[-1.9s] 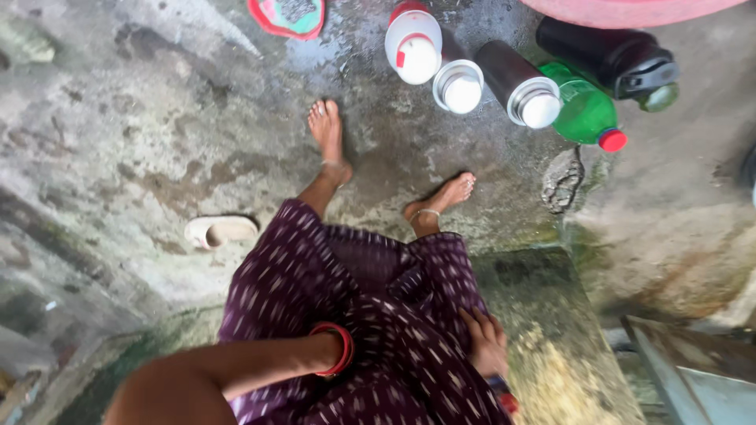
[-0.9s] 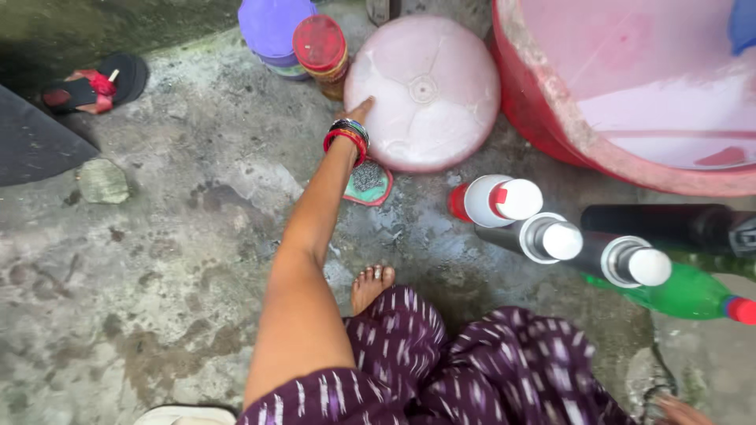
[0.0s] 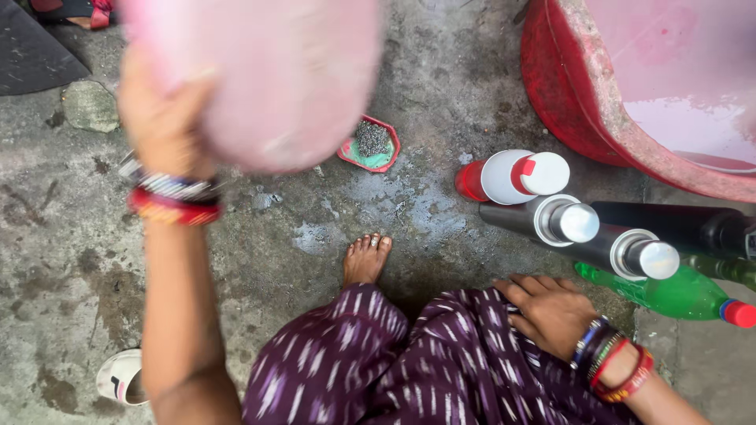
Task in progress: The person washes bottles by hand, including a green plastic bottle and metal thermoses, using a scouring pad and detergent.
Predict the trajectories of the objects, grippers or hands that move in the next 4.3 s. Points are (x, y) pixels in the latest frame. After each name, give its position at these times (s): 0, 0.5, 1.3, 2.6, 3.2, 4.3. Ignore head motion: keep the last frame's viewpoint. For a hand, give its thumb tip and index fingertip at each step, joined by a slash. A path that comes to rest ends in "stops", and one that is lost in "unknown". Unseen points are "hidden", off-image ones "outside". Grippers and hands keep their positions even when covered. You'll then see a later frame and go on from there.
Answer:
pink plastic stool: (266, 71) (174, 212) (194, 204) stops
red soap dish: (371, 144) (371, 144) (406, 149) (412, 152) (418, 143) (421, 157)
green scouring pad: (373, 158) (373, 158) (373, 158) (373, 158) (373, 158) (424, 145)
left hand: (205, 81)/(168, 26) (131, 270)/(130, 269) (387, 168)/(384, 153) (390, 179)/(389, 168) (413, 177)/(414, 165) (396, 174)/(400, 164)
right hand: (512, 321)/(495, 279) (507, 319)/(482, 277) (435, 226)/(432, 196) (411, 173)/(403, 164) (427, 179)/(420, 182) (413, 184)/(409, 174)

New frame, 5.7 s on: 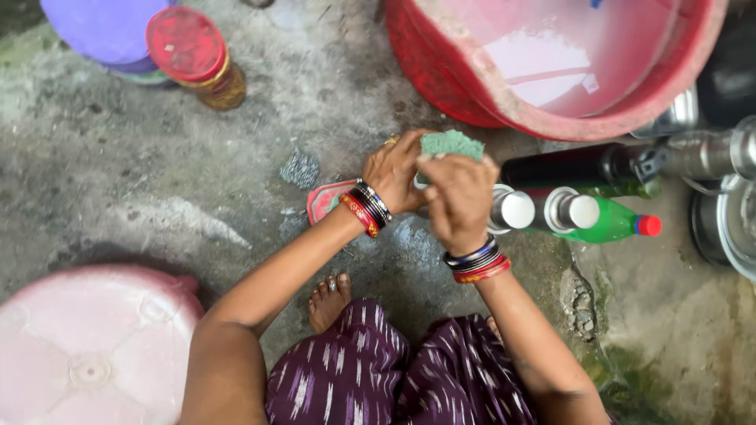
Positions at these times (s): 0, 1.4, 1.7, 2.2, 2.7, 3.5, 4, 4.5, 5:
green scouring pad: (451, 146) (399, 140) (398, 150) (398, 171) (389, 154) (432, 176) (408, 162) (412, 147) (410, 133)
red and white bottle: (425, 177) (401, 163) (425, 134) (413, 133) (398, 173) (399, 175) (396, 175) (398, 178) (406, 115)
left hand: (434, 189)/(431, 139) (421, 184)/(396, 126) (410, 161)/(409, 120) (410, 154)/(404, 112) (409, 181)/(394, 129) (409, 205)/(410, 146) (406, 205)/(404, 160) (410, 215)/(383, 142) (405, 170)/(369, 130)
right hand: (427, 179)/(422, 153) (408, 128)/(408, 117) (402, 174)/(393, 150) (402, 146)/(411, 135) (393, 127)/(403, 128) (413, 183)/(399, 168) (381, 149)/(380, 141) (413, 120)/(396, 142) (390, 127)/(453, 79)

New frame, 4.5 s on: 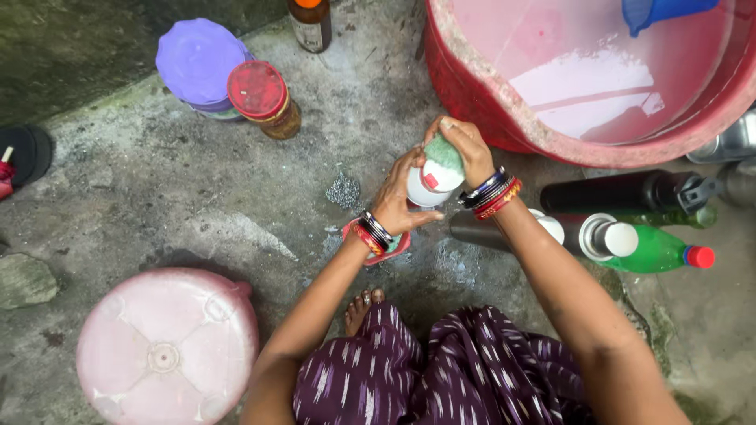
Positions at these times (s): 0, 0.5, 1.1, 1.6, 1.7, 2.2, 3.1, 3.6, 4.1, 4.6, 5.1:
red soap dish: (384, 243) (384, 243) (384, 243) (384, 243) (384, 243) (381, 257) (316, 237) stops
green scouring pad: (443, 152) (439, 134) (444, 154) (526, 156) (502, 154) (471, 169) hidden hidden hidden hidden hidden
red and white bottle: (431, 183) (440, 124) (429, 176) (456, 213) (444, 189) (442, 165) (373, 210) (384, 198) (364, 182) (363, 187) (350, 203)
left hand: (442, 217)/(417, 149) (437, 175)/(405, 138) (463, 222)/(451, 173) (415, 251)/(462, 216) (425, 216)/(432, 170) (375, 242)/(376, 229) (333, 227)/(318, 222) (337, 218)/(332, 219) (311, 201)/(306, 204) (319, 208)/(310, 207) (310, 238)/(308, 233)
right hand: (444, 127)/(428, 148) (419, 129)/(477, 85) (416, 157)/(453, 75) (494, 184)/(467, 79) (454, 159)/(487, 82) (431, 157)/(477, 124) (368, 198)/(368, 186) (341, 225)/(344, 215) (338, 204)/(333, 194) (368, 169)/(358, 168) (380, 149)/(375, 146)

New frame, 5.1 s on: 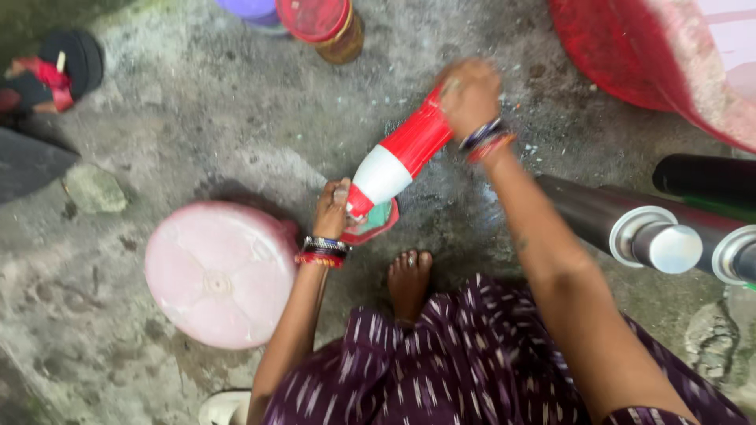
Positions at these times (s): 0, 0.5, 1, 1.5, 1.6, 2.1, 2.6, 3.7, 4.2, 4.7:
red and white bottle: (399, 157) (410, 170) (410, 174) (409, 159) (408, 155) (416, 185) (404, 182) (445, 189) (458, 187) (442, 187)
left hand: (351, 191)/(351, 184) (392, 229)/(395, 214) (386, 233)/(400, 231) (372, 224)/(395, 223) (375, 231)/(396, 228) (397, 254)/(403, 239) (375, 230)/(360, 183) (415, 184)/(424, 177) (433, 166)/(439, 157) (411, 168)/(416, 161)
right hand: (439, 97)/(435, 91) (425, 109)/(423, 97) (399, 170)/(400, 160) (376, 191)/(375, 188) (379, 203)/(375, 201) (420, 154)/(420, 152) (460, 122)/(451, 125) (446, 190)/(432, 165) (472, 177)/(458, 157) (446, 186)/(443, 166)

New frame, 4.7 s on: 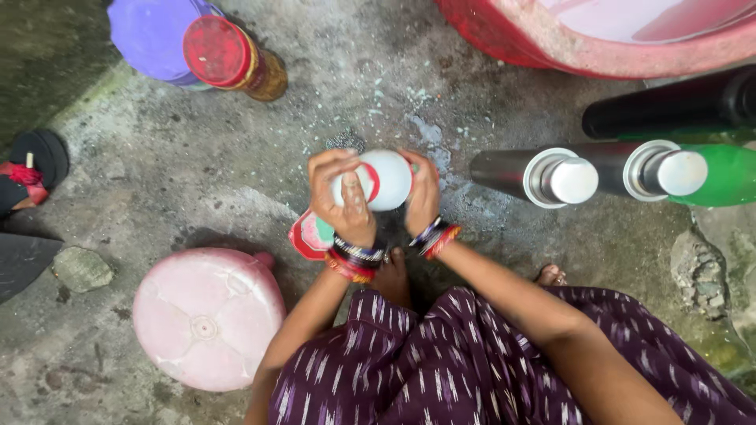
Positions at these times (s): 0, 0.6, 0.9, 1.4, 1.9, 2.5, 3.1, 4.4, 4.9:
green scouring pad: hidden hidden hidden hidden (417, 181) hidden hidden hidden (400, 178)
red and white bottle: (383, 181) (398, 203) (385, 201) (402, 211) (333, 93) (358, 68) stops
steel thermos: (535, 175) (535, 175) (535, 175) (535, 175) (535, 175) (529, 162) hidden (424, 158) (377, 176)
left hand: (353, 170)/(361, 161) (373, 195)/(385, 186) (347, 206)/(358, 188) (426, 230)/(393, 188) (352, 85)/(302, 57) (525, 212)/(525, 124) (493, 172)/(475, 123) (442, 189)/(423, 125) (403, 200)/(375, 156)
right hand: (405, 177)/(398, 158) (406, 160)/(399, 158) (423, 176)/(404, 174) (425, 159)/(400, 161) (435, 150)/(402, 159) (518, 163)/(528, 155) (457, 134)/(462, 128) (465, 145)/(439, 129) (414, 162)/(391, 158)

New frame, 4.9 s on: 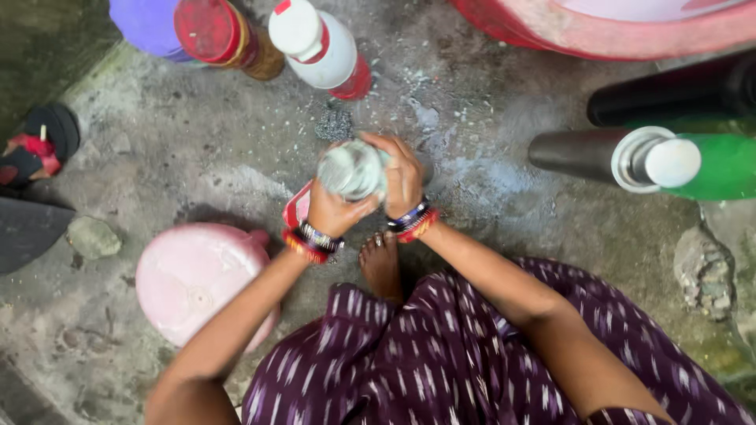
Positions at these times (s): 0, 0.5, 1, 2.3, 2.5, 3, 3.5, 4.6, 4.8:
green scouring pad: (378, 175) (394, 188) hidden hidden hidden hidden hidden hidden hidden
steel thermos: (352, 172) (366, 186) (366, 169) (386, 169) (383, 169) (382, 173) (359, 194) (415, 186) (429, 174)
left hand: (377, 196)/(349, 152) (385, 205)/(344, 141) (356, 156)/(354, 140) (410, 167)/(386, 151) (396, 166)/(388, 146) (372, 173)/(377, 149) (343, 178)/(366, 177) (396, 237)/(378, 189) (403, 233)/(383, 186)
right hand: (391, 159)/(371, 154) (396, 191)/(388, 150) (351, 131)/(332, 113) (402, 166)/(400, 134) (384, 120)/(362, 125) (404, 125)/(380, 133) (392, 165)/(371, 166) (431, 150)/(430, 146) (400, 190)/(405, 183)

